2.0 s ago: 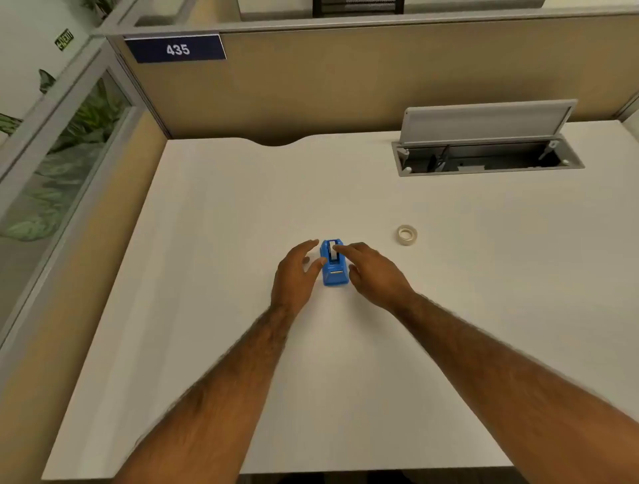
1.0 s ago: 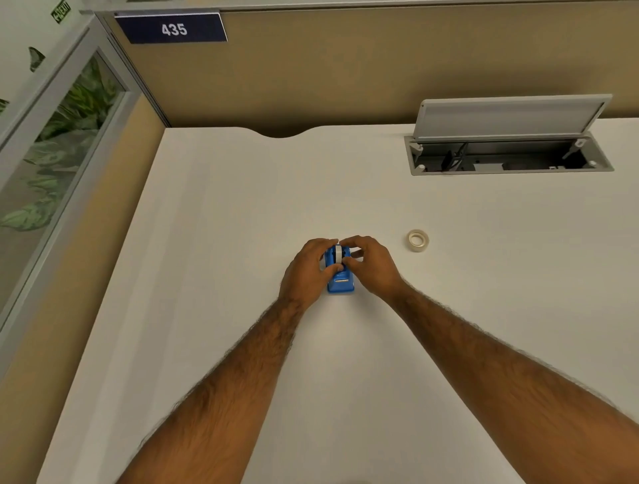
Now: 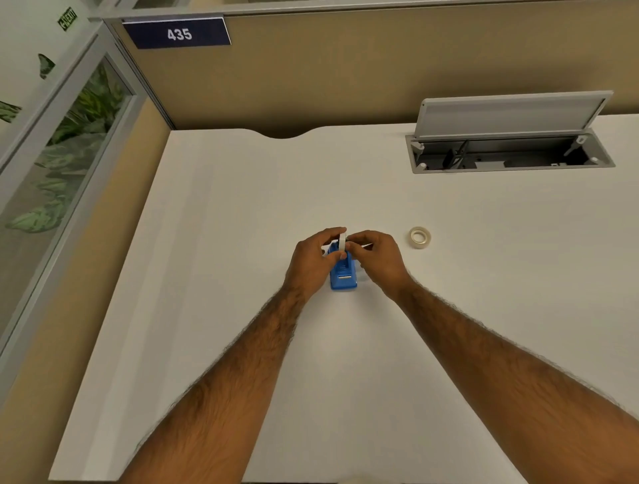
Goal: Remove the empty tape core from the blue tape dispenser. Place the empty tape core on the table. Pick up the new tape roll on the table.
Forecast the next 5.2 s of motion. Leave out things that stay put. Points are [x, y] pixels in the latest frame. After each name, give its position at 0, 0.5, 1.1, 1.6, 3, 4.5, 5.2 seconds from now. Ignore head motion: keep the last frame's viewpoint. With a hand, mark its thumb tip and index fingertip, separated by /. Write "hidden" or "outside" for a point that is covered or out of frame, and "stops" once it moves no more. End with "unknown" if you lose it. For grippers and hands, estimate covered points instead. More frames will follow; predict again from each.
empty white tape core: [341, 242] [340, 239] [328, 212] [340, 201] stops
new clear tape roll: [419, 237] [419, 237] [419, 237] [419, 237] hidden [346, 237] [341, 243]
small black spindle: [344, 245] [343, 239] [347, 238] [344, 248] [331, 245] [339, 238] [339, 243]
left hand: [342, 252]/[339, 229] [343, 248]/[340, 228] [339, 222]/[331, 201] [345, 212]/[340, 194] [325, 243]/[330, 245] [337, 243]/[338, 232] [337, 249]/[336, 241]
right hand: [350, 242]/[346, 240] [341, 247]/[344, 243] [352, 245]/[352, 243] [352, 254]/[352, 251] [410, 238]/[412, 223] [344, 247]/[342, 222] [341, 255]/[338, 230]

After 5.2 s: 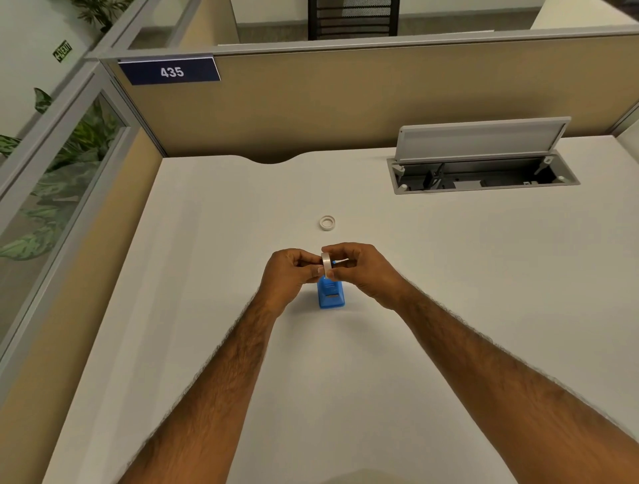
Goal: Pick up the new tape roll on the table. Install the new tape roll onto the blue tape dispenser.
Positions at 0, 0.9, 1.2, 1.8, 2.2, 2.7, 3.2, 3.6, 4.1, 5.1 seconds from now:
left hand: [323, 269]/[322, 261] [318, 278]/[311, 261] [321, 280]/[314, 263] [326, 281]/[316, 264] stops
right hand: [327, 275]/[323, 251] [331, 285]/[326, 261] [328, 284]/[326, 260] [327, 287]/[325, 263] [333, 271]/[331, 257] [325, 266]/[328, 263] [330, 268]/[331, 267] [328, 260]/[332, 261] [330, 266]/[334, 266] [326, 261]/[331, 261]

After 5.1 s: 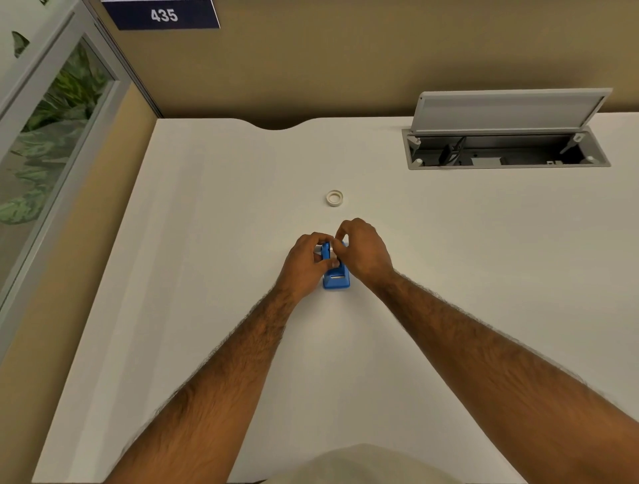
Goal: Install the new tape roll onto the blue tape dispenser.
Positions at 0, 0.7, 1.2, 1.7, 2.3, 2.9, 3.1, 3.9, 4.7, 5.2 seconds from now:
right hand: [333, 240]/[338, 240] [337, 252]/[339, 246] [335, 237]/[338, 242] [338, 239]/[339, 242] [333, 242]/[337, 242] [338, 248]/[336, 243] [336, 246]/[333, 247] [334, 247]/[334, 246] [340, 240]/[336, 245] [340, 237]/[336, 242]

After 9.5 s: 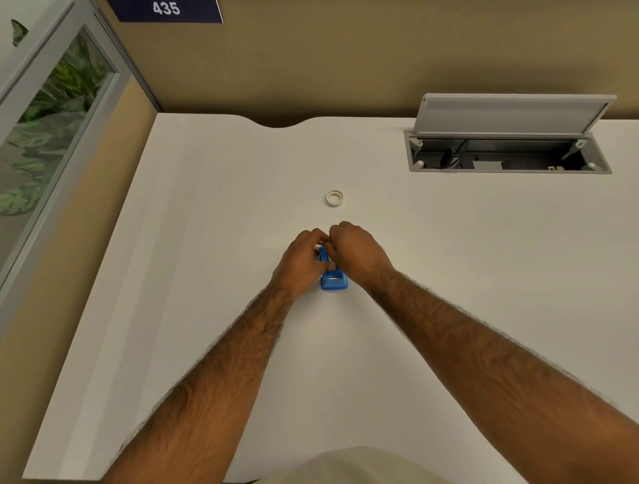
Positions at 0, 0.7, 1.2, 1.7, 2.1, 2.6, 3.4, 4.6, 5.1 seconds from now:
right hand: [334, 245]/[337, 248] [339, 246]/[334, 251] [337, 249]/[333, 249] [338, 252]/[338, 259] [334, 255]/[337, 259] [334, 252]/[332, 250] [338, 258]/[339, 255] [337, 256]/[336, 257] [337, 259]/[340, 262]

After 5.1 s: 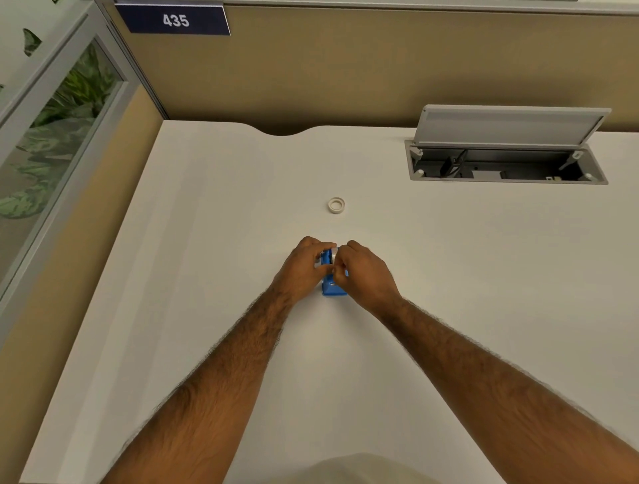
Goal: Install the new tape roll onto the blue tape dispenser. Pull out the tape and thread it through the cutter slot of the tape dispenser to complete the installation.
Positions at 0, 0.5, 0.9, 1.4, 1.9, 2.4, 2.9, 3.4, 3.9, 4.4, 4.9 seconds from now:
left hand: [334, 268]/[331, 246] [336, 268]/[331, 245] [335, 266]/[332, 246] [335, 266]/[332, 246] [335, 275]/[331, 243] [338, 287]/[330, 245] [337, 290]/[329, 245] [336, 289]/[329, 246] [338, 289]/[329, 245] [336, 295]/[328, 244] [334, 292]/[328, 243]
right hand: [338, 265]/[342, 268] [350, 254]/[350, 272] [332, 252]/[343, 264] [332, 259]/[345, 264] [339, 269]/[338, 271] [342, 275]/[338, 272] [342, 278]/[339, 274] [339, 283]/[339, 281] [339, 289]/[336, 291] stops

